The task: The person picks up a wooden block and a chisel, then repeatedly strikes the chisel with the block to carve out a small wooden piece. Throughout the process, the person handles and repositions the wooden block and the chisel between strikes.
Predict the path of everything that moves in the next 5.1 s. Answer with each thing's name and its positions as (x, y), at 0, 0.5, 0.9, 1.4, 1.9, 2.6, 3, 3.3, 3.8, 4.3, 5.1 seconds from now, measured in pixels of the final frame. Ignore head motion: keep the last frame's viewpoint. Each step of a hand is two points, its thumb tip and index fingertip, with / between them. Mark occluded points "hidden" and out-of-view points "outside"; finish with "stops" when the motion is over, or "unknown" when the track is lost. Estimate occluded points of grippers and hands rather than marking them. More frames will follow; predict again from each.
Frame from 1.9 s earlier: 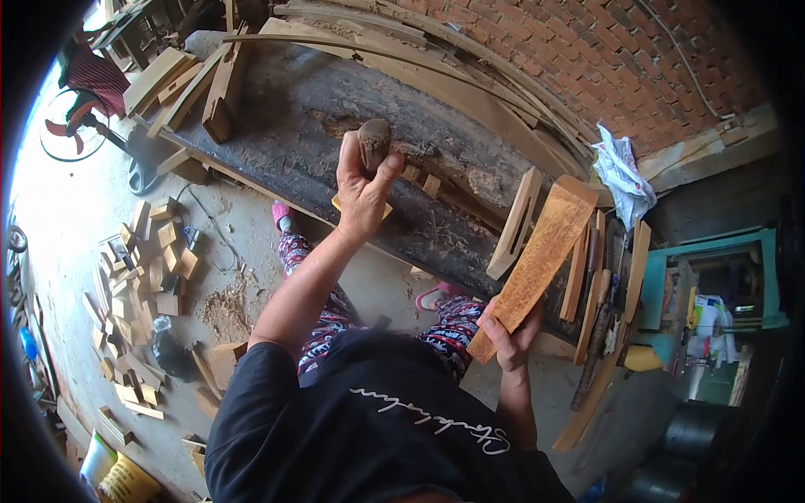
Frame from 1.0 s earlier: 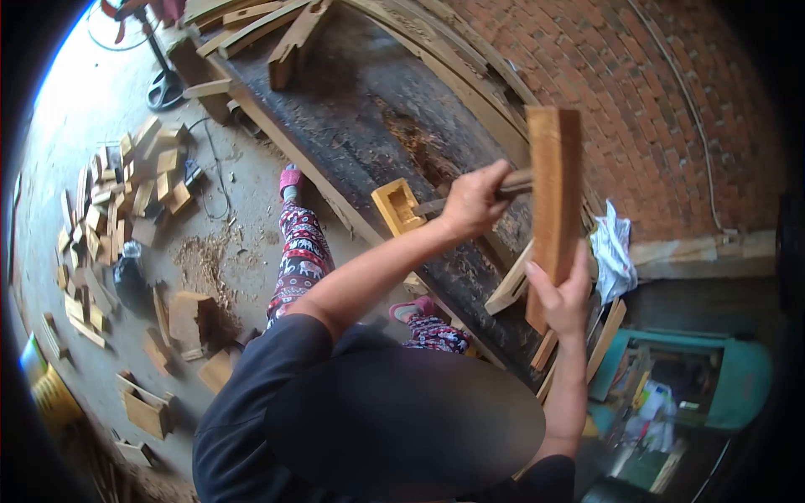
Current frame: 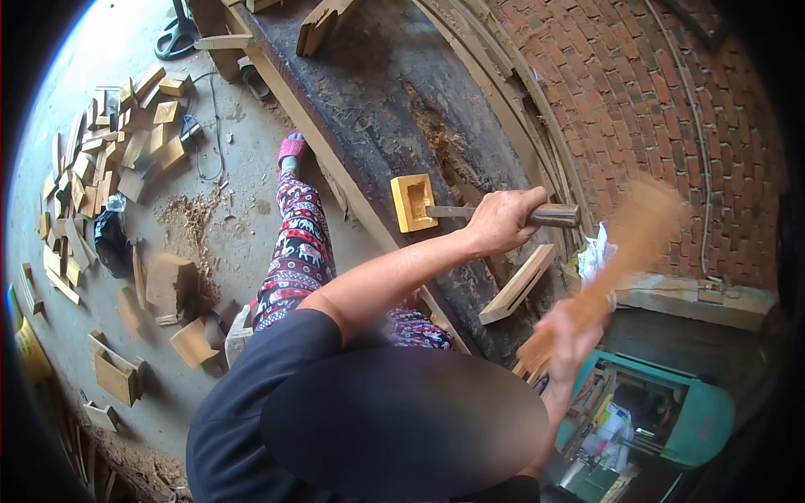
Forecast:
long wooden striking block: (608, 274) (572, 292) (556, 334) (553, 346) (556, 338) (649, 384) (595, 371) (596, 389) (626, 401) (602, 428) (553, 419)
wooden-handled chisel: (503, 215) (497, 225) (481, 171) (510, 190) (506, 201) (513, 234) (517, 258) (524, 253) (509, 272) (503, 294) (501, 306)
small hollowed yellow wood piece: (414, 202) (422, 199) (464, 243) stops
left hand: (535, 221)/(534, 207) (534, 246)/(528, 233) (520, 186)/(503, 187) (541, 216)/(515, 195) (533, 231)/(505, 211) (556, 253)/(544, 235) (556, 270)/(543, 256) (561, 275)/(549, 258) (544, 300)/(531, 278) (526, 320)/(522, 301) (515, 331)/(521, 317)
right hand: (555, 316)/(588, 286) (536, 331)/(568, 302) (521, 358)/(533, 336) (519, 373)/(521, 352) (516, 371)/(525, 346) (604, 399)/(635, 349) (552, 394)/(586, 368) (558, 405)/(582, 379) (584, 417)/(612, 381) (550, 422)/(592, 386) (498, 402)/(541, 380)

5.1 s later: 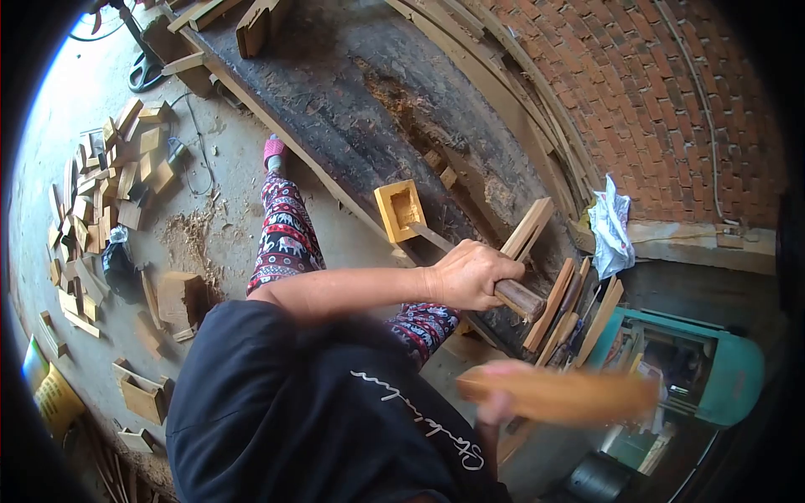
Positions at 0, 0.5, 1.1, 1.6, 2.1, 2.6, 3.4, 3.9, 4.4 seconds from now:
long wooden striking block: (560, 395) (538, 349) (550, 391) (543, 347) (557, 324) (629, 261) (591, 177) (636, 173) (549, 237)
wooden-handled chisel: (481, 269) (476, 270) (463, 264) (471, 167) (465, 143) (454, 147) (439, 123) (457, 153) (451, 171)
small hollowed yellow wood piece: (400, 210) (400, 210) (398, 202) (396, 194) stops
left hand: (501, 297)/(506, 279) (494, 297)/(500, 284) (486, 294)/(482, 283) (509, 188)/(498, 169) (487, 136)/(476, 145) (487, 156)/(466, 159) (471, 119)/(457, 122) (483, 172)/(473, 167) (487, 187)/(491, 177)
right hand: (494, 380)/(542, 350) (491, 381)/(541, 352) (483, 388)/(501, 366) (503, 371)/(528, 340) (514, 359)/(527, 319) (590, 318)/(623, 270) (565, 238)/(597, 194) (582, 251)/(611, 200) (534, 301)/(568, 259)

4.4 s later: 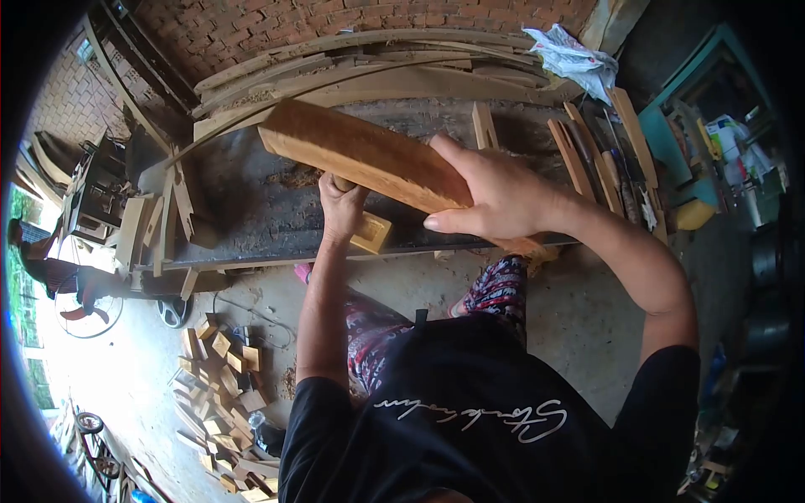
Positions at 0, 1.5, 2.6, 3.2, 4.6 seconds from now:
long wooden striking block: (390, 167) (365, 150) (337, 73) (344, 160) (496, 189)
wooden-handled chisel: (343, 191) (316, 189) (310, 192) (306, 196) (394, 221)
left hand: (374, 172)/(371, 163) (323, 163)/(329, 168) (321, 167)/(320, 179) (311, 169)/(313, 179) (421, 216)/(408, 203)
right hand: (433, 213)/(436, 155) (390, 187)/(386, 132) (348, 152)/(354, 66) (367, 195)/(365, 134) (503, 225)/(495, 214)

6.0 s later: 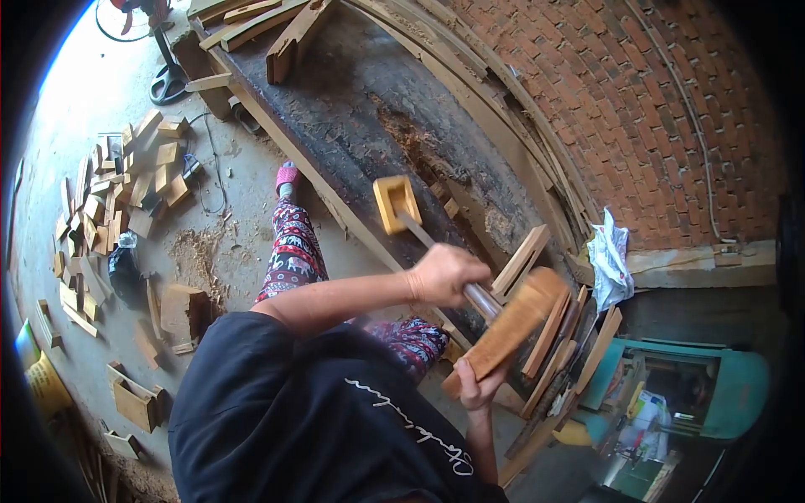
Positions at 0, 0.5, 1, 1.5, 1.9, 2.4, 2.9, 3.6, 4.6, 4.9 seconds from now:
long wooden striking block: (508, 329) (497, 326) (502, 325) (510, 280) (570, 135) (474, 139) (469, 91) (535, 285) (566, 352) (520, 310)
wooden-handled chisel: (450, 267) (432, 253) (428, 146) (422, 134) (411, 138) (374, 128) (358, 138) (447, 154) (453, 227) (449, 219)
small hollowed yellow wood piece: (396, 204) (387, 185) (397, 190) stops
left hand: (475, 293)/(468, 280) (457, 284)/(448, 271) (458, 158)/(455, 143) (444, 133)/(436, 126) (432, 134)/(426, 126) (396, 111)/(384, 120) (369, 113)/(360, 121) (483, 169)/(469, 169) (492, 238)/(476, 233) (481, 239)/(474, 229)
right hand: (475, 370)/(507, 346) (465, 357)/(496, 333) (471, 356)/(493, 329) (481, 322)/(502, 295) (535, 226)/(566, 182) (471, 190)/(503, 149) (463, 167)/(500, 117) (499, 314)/(507, 290) (512, 340)/(525, 315) (486, 326)/(514, 303)

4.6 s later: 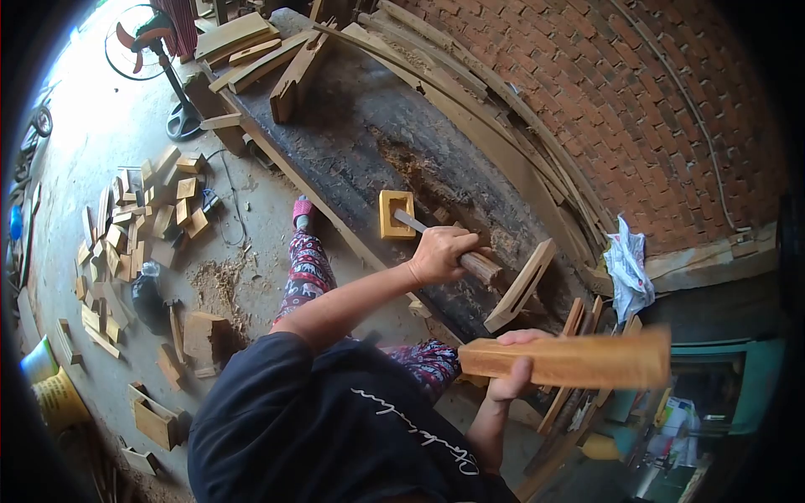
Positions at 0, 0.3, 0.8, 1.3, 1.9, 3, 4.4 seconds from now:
long wooden striking block: (563, 361) (519, 323) (547, 357) (539, 345) (570, 401) (551, 304) (505, 270)
wooden-handled chisel: (448, 248) (443, 240) (456, 278) (455, 275) (462, 267) (460, 268) (445, 263)
small hollowed yellow wood piece: (398, 214) (395, 212) (405, 241) (407, 239) (408, 238) (414, 242) (389, 244)
left hand: (486, 255)/(470, 251) (475, 257)/(467, 248) (467, 302)/(480, 288) (478, 289)/(476, 282) (490, 277)/(479, 269) (487, 303)/(488, 281) (474, 268)/(483, 251)
right hand: (507, 352)/(522, 327) (486, 341)/(514, 317) (510, 368)/(546, 338) (513, 362)/(520, 341) (519, 390)/(533, 364) (510, 330)/(540, 302) (468, 296)/(505, 262)

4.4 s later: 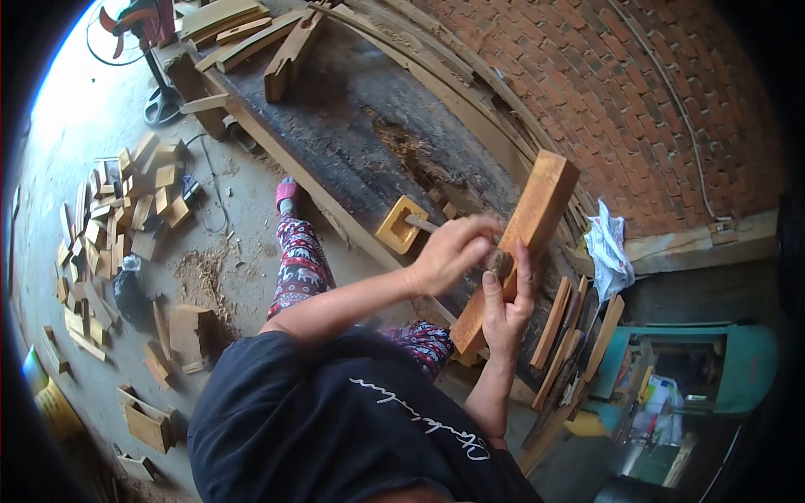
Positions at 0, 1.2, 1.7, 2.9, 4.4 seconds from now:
long wooden striking block: (518, 249) (575, 318) (578, 377) (540, 325) (500, 307)
wooden-handled chisel: (459, 243) (451, 252) (455, 256) (453, 255) (436, 243)
small hollowed yellow wood piece: (402, 224) (411, 224) (405, 220) (403, 217) (400, 196)
left hand: (490, 247)/(494, 230) (491, 260)/(467, 256) (492, 261)/(472, 262) (493, 267)/(467, 260) (469, 267)/(452, 261)
right hand: (483, 274)/(518, 241) (536, 329)/(575, 307) (522, 373)/(568, 336) (495, 339)/(543, 310) (472, 338)/(507, 309)

